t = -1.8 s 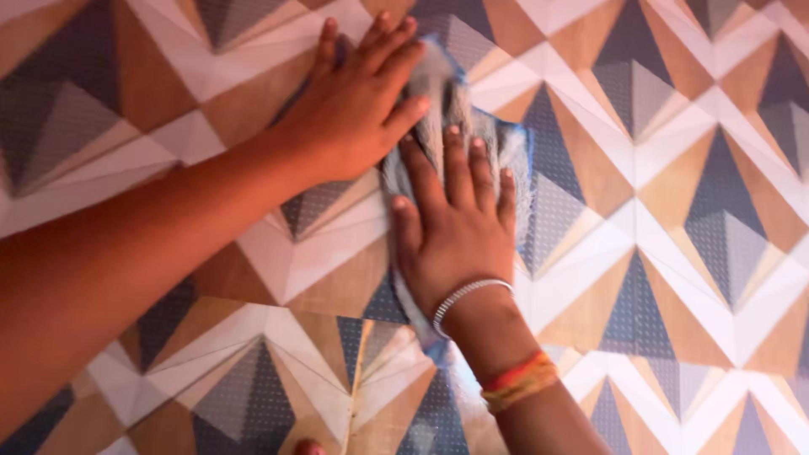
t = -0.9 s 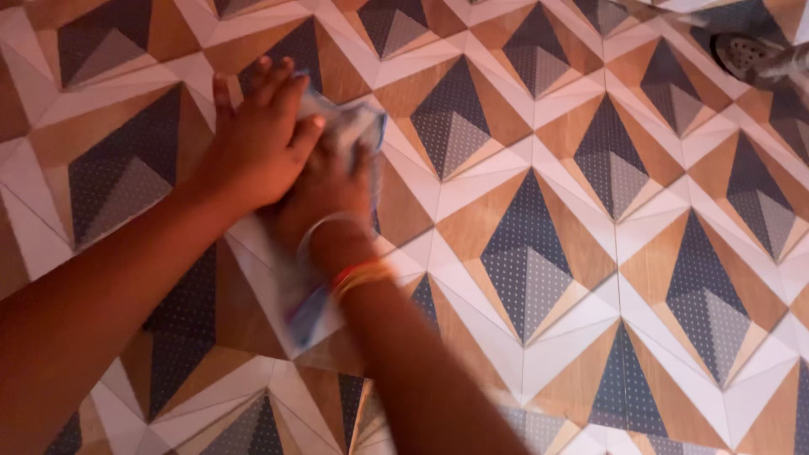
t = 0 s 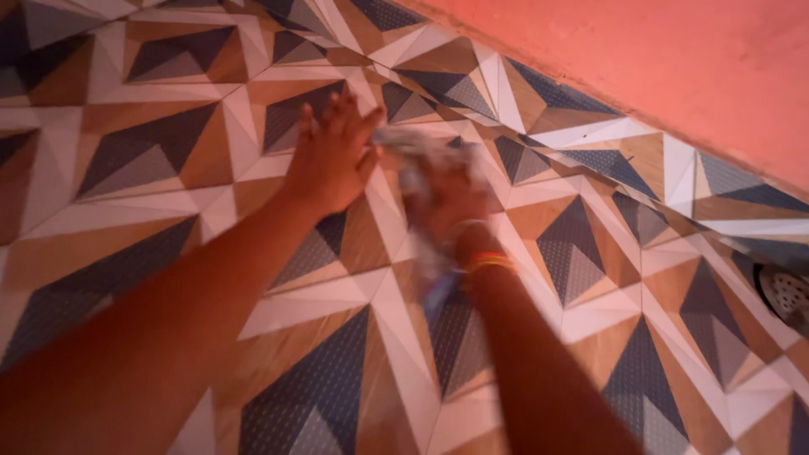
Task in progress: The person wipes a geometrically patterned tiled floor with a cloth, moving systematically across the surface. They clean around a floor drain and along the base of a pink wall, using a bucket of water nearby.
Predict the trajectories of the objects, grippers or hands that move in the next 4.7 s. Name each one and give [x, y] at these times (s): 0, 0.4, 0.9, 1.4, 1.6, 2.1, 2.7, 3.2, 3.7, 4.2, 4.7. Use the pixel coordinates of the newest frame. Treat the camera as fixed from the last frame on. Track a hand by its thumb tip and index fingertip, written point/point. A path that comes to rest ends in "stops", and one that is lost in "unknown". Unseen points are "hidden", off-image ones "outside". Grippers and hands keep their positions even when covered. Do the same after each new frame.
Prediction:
gray cleaning cloth with blue trim: [436, 190] [674, 223] [433, 149] [535, 202] [426, 158] [540, 182] [402, 76] [465, 102] [334, 59] [330, 55] [480, 125]
left hand: [375, 156]/[376, 114] [378, 163]/[383, 123] [387, 168]/[392, 138] [426, 160]/[434, 135] [408, 120]/[410, 104] [275, 108]/[261, 67] [305, 109]/[291, 68] [302, 101]/[287, 57] [319, 113]/[299, 60] [318, 114]/[298, 61] [301, 105]/[284, 63]
right hand: [408, 192]/[420, 153] [646, 205]/[695, 203] [405, 155]/[409, 121] [484, 188]/[519, 157] [369, 186]/[388, 135] [501, 164]/[529, 137] [352, 74]/[372, 55] [445, 97]/[459, 69] [306, 61]/[302, 35] [303, 64]/[298, 27] [455, 135]/[473, 101]

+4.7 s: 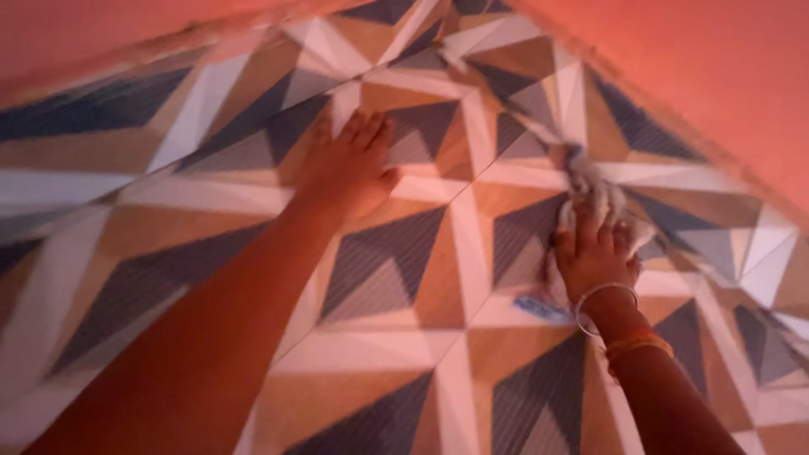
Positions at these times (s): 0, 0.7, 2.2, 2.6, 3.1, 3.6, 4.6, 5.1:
gray cleaning cloth with blue trim: [588, 227] [564, 363] outside [494, 437] outside outside outside outside
left hand: [394, 171]/[385, 120] [291, 215]/[296, 163] [394, 294]/[385, 228] [413, 327]/[411, 258] [393, 337]/[397, 274] [381, 330]/[387, 268] [542, 441]/[543, 359] [591, 439]/[596, 346]
right hand: [555, 231]/[585, 197] [489, 346]/[548, 288] outside/[673, 426] [431, 432]/[478, 391] [560, 431]/[597, 375] outside/[527, 444] outside/[555, 421] outside/[605, 404]

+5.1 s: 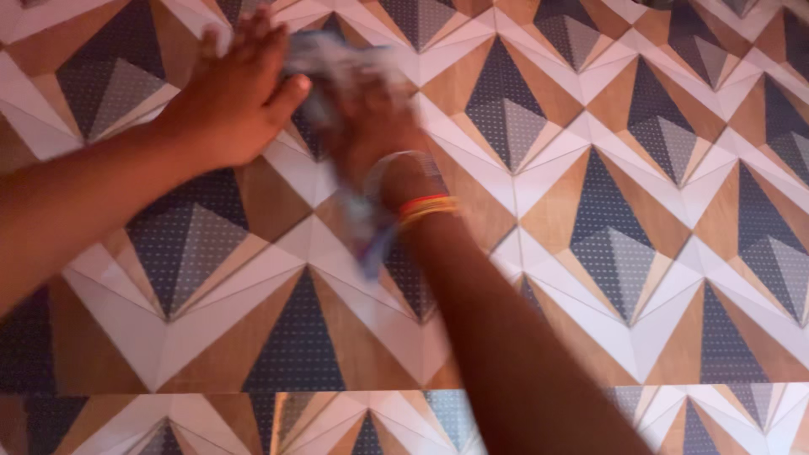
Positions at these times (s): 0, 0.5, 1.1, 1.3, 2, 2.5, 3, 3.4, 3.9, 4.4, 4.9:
gray cleaning cloth with blue trim: [354, 120] [688, 145] [391, 152] [485, 157] [429, 140] [576, 157] [457, 127] [339, 132] [555, 128] [500, 208] [310, 187]
left hand: [302, 87]/[280, 27] [352, 87]/[326, 29] [373, 80]/[352, 33] [347, 115]/[325, 64] [358, 127]/[348, 81] [362, 126]/[352, 81] [368, 121]/[362, 83] [274, 127]/[251, 86] [287, 142]/[253, 97] [324, 108]/[336, 108] [318, 78]/[321, 54]
right hand: [323, 128]/[326, 76] [650, 153]/[665, 118] [345, 191]/[347, 132] [476, 191]/[475, 134] [385, 178]/[386, 122] [520, 130]/[566, 105] [427, 134]/[434, 88] [287, 174]/[295, 124] [521, 123]/[538, 82] [450, 213]/[480, 165] [235, 226]/[254, 155]

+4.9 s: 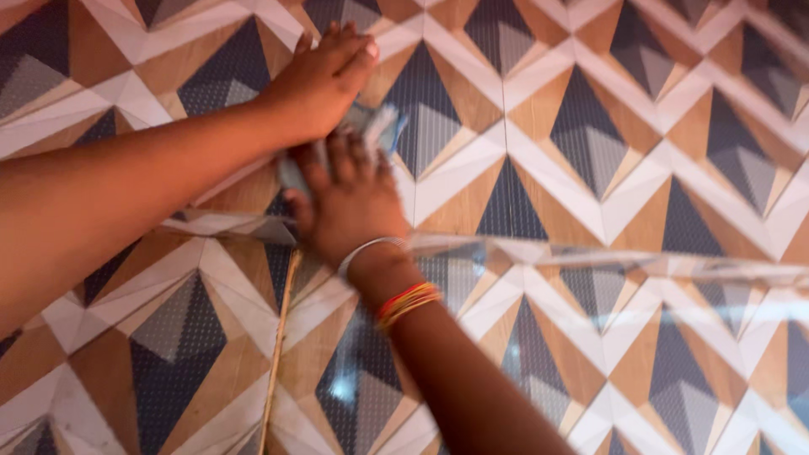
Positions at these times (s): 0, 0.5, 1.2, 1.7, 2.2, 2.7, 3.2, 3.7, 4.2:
gray cleaning cloth with blue trim: [351, 164] [590, 181] [248, 136] [556, 155] [303, 129] [394, 131] [477, 154] [288, 144] [551, 147]
left hand: [362, 74]/[364, 54] [330, 106]/[328, 65] [181, 104]/[167, 66] [226, 123]/[200, 77] [233, 115]/[219, 80] [234, 118]/[217, 81] [241, 111]/[223, 76] [230, 110]/[217, 75] [234, 105]/[220, 69]
right hand: [290, 193]/[307, 136] [564, 196]/[574, 158] [197, 167]/[191, 125] [539, 138]/[564, 116] [250, 146]/[268, 92] [373, 132]/[376, 89] [431, 139]/[485, 98] [258, 174]/[253, 128] [523, 138]/[552, 112]

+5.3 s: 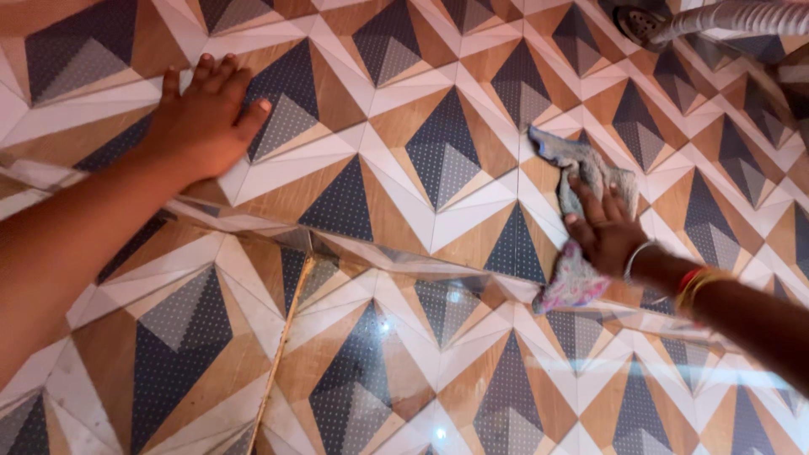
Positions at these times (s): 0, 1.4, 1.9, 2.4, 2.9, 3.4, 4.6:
gray cleaning cloth with blue trim: [588, 209] [361, 133] [604, 195] [577, 223] [570, 228] [769, 296] outside
left hand: [265, 106]/[246, 65] [287, 106]/[267, 66] [334, 112]/[322, 69] [415, 146]/[408, 105] [475, 184]/[477, 143] [612, 241]/[658, 177] outside
right hand: [568, 218]/[577, 179] [311, 151]/[328, 105] [593, 193]/[598, 160] [530, 229]/[568, 194] [566, 262]/[580, 216] outside outside

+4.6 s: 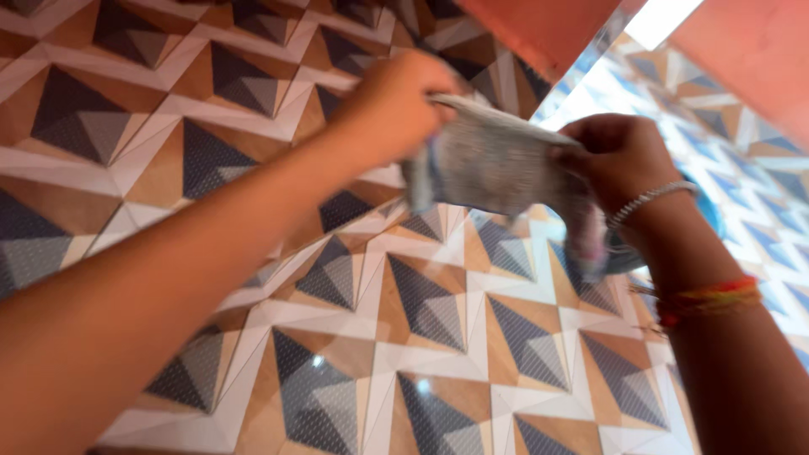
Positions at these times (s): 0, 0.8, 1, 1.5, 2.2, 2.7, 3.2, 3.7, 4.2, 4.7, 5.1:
gray cleaning cloth with blue trim: [499, 164] [288, 196] [279, 188] [116, 207] [118, 226] [368, 181] [25, 297] [123, 274] [88, 302] [139, 251] [53, 253]
left hand: [455, 114]/[460, 102] [117, 154]/[114, 123] [90, 179]/[71, 136] [3, 215]/outside [15, 203]/outside outside outside outside outside outside outside
right hand: [560, 157]/[561, 148] [319, 206]/[276, 174] [255, 219]/[237, 178] [66, 239]/[51, 186] [52, 245]/[68, 180] [336, 168]/[364, 143] outside [156, 308]/[83, 308] [81, 344]/outside [106, 289]/[85, 242] outside

